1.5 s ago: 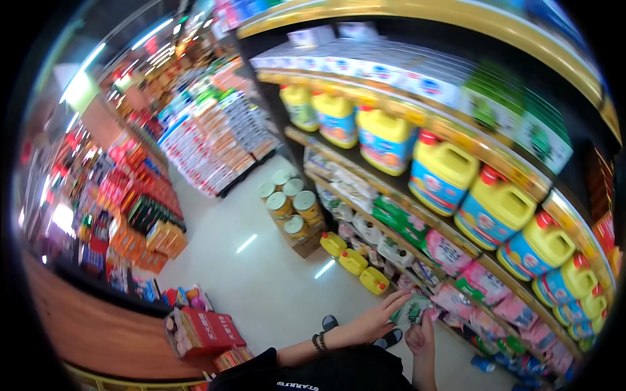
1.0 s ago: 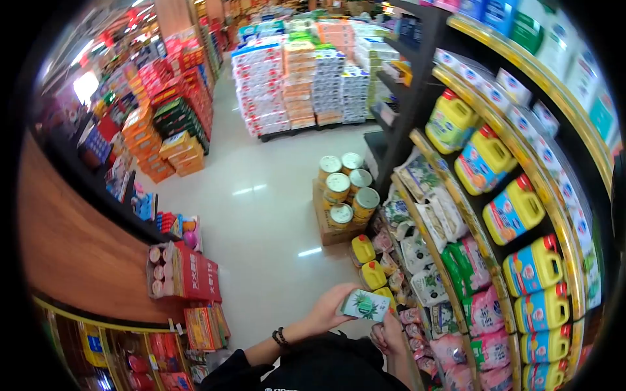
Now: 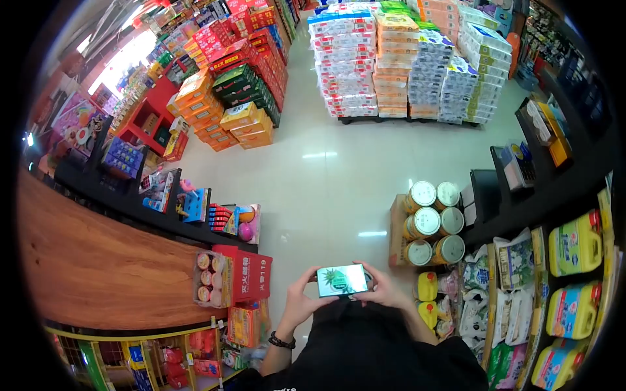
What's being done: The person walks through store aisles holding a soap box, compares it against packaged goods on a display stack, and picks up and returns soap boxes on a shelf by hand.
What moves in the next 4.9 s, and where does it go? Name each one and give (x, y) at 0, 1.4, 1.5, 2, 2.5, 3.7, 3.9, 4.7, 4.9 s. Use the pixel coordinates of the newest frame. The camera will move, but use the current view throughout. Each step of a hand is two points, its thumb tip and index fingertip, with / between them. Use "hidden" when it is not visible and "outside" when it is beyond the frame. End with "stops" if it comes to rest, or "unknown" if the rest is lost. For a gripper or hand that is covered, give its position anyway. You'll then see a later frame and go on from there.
mint green soap box: (342, 281) (319, 84) (317, 72) (315, 45) (316, 24) (314, 13) stops
left hand: (335, 297)/(321, 268) (315, 91)/(311, 83) (314, 78)/(309, 72) (312, 51)/(307, 45) (313, 27)/(309, 21) (312, 16)/(308, 12) (312, 17)/(308, 13) (306, 22)/(308, 24) (306, 16)/(308, 19)
right hand: (355, 299)/(354, 265) (325, 86)/(326, 82) (324, 76)/(325, 73) (320, 48)/(322, 44) (320, 26)/(324, 22) (323, 14)/(326, 11) (322, 12)/(323, 9) (331, 20)/(331, 18) (333, 18)/(333, 17)

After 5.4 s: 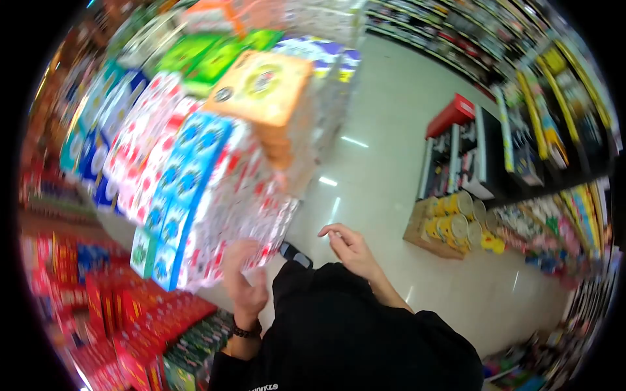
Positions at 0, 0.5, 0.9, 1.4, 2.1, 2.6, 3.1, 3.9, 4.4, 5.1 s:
left hand: (261, 265)/(251, 247) (422, 310)/(442, 297) (465, 322)/(476, 322) (504, 323)/(507, 323) (528, 331)/(530, 333) (538, 323)/(539, 323) (560, 306)/(563, 302) (569, 287)/(570, 284) (583, 271)/(584, 267) (602, 244)/(606, 240)
right hand: (331, 234)/(320, 236) (440, 276)/(431, 275) (473, 306)/(471, 300) (505, 321)/(505, 310) (524, 331)/(526, 324) (536, 330)/(538, 325) (557, 306)/(557, 300) (572, 286)/(571, 277) (591, 275)/(592, 265) (602, 245)/(603, 241)

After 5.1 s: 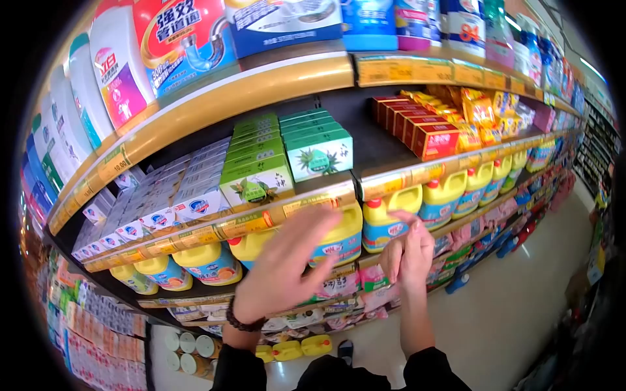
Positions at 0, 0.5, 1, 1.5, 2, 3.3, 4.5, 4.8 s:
mint green soap box: (321, 157) (331, 155) (395, 256) (346, 372) outside outside hidden hidden
left hand: (336, 259)/(340, 214) (314, 162)/(318, 142) (386, 265)/(393, 250) (346, 383)/(331, 377) outside outside unknown
right hand: (418, 222)/(387, 213) (354, 162)/(351, 150) (394, 253)/(390, 212) (356, 367)/(355, 367) outside outside outside unknown

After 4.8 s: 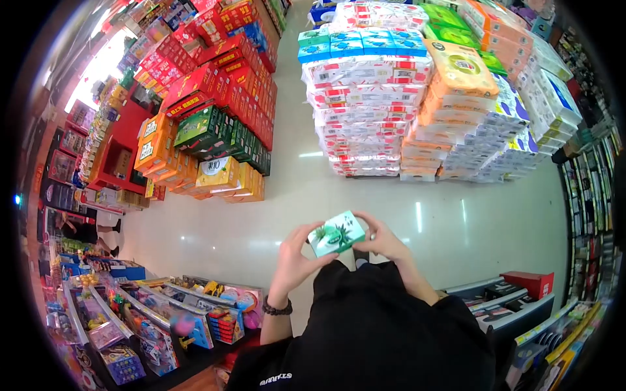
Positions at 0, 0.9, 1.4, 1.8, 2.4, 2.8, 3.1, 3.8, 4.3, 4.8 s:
mint green soap box: (336, 235) (305, 59) (310, 45) (311, 43) (311, 44) (313, 44) (313, 44) hidden hidden hidden
left hand: (334, 256)/(324, 226) (301, 70)/(285, 49) (310, 56)/(291, 40) (311, 53)/(296, 36) (314, 55)/(299, 39) (314, 57)/(300, 44) (349, 94)/(342, 75) (420, 330)/(424, 339) outside outside
right hand: (352, 249)/(350, 215) (315, 68)/(324, 48) (320, 44)/(335, 35) (313, 43)/(328, 34) (313, 45)/(327, 36) (366, 111)/(374, 107) (396, 185)/(389, 184) (397, 367)/(403, 354) outside outside

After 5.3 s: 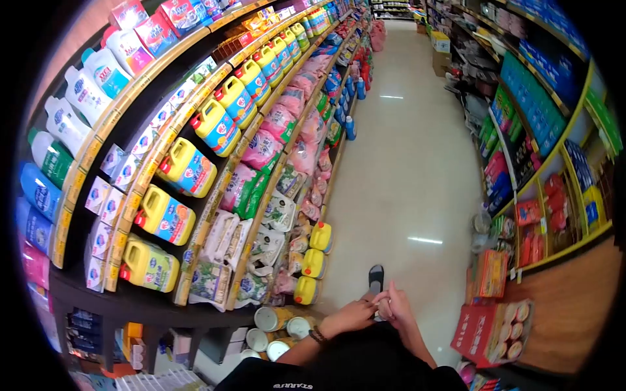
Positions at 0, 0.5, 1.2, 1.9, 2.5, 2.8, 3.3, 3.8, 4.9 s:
mint green soap box: hidden (207, 65) (207, 65) (212, 59) (277, 98) (310, 147) (344, 190) (326, 270) outside
left hand: (370, 323)/(375, 310) (372, 173)/(373, 163) (235, 71)/(232, 63) (209, 62)/(210, 53) (276, 91)/(269, 81) (317, 141)/(301, 144) (357, 178)/(342, 177) (336, 261)/(312, 277) outside
right hand: (393, 280)/(374, 304) (378, 168)/(371, 176) (256, 73)/(247, 77) (219, 62)/(213, 63) (287, 109)/(272, 110) (320, 145)/(314, 155) (325, 177)/(342, 204) (300, 268)/(338, 285) outside

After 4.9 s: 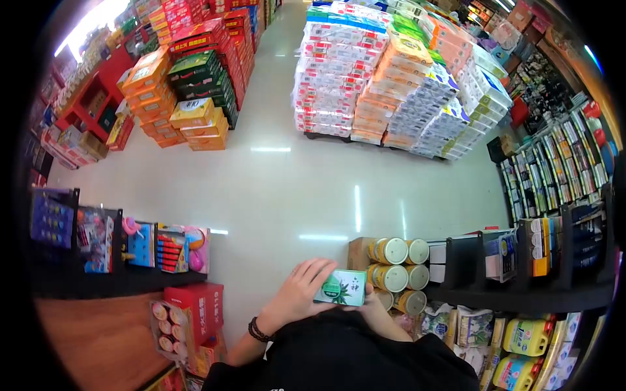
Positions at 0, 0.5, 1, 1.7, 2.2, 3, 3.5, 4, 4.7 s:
mint green soap box: (340, 287) (372, 162) (381, 96) (349, 29) (349, 3) (348, 2) outside (344, 2) (334, 1)
left hand: (332, 302)/(335, 264) (357, 186)/(367, 154) (372, 117)/(382, 96) (343, 42)/(348, 31) (340, 17)/(344, 8) (335, 11)/(341, 6) (334, 11)/(338, 6) (336, 10)/(337, 6) (321, 38)/(334, 36)
right hand: (373, 282)/(335, 280) (385, 189)/(353, 187) (390, 131)/(362, 126) (371, 58)/(349, 58) (360, 26)/(347, 22) (338, 21)/(332, 22) (336, 22)/(331, 25) (333, 24)/(326, 24) (327, 62)/(317, 56)

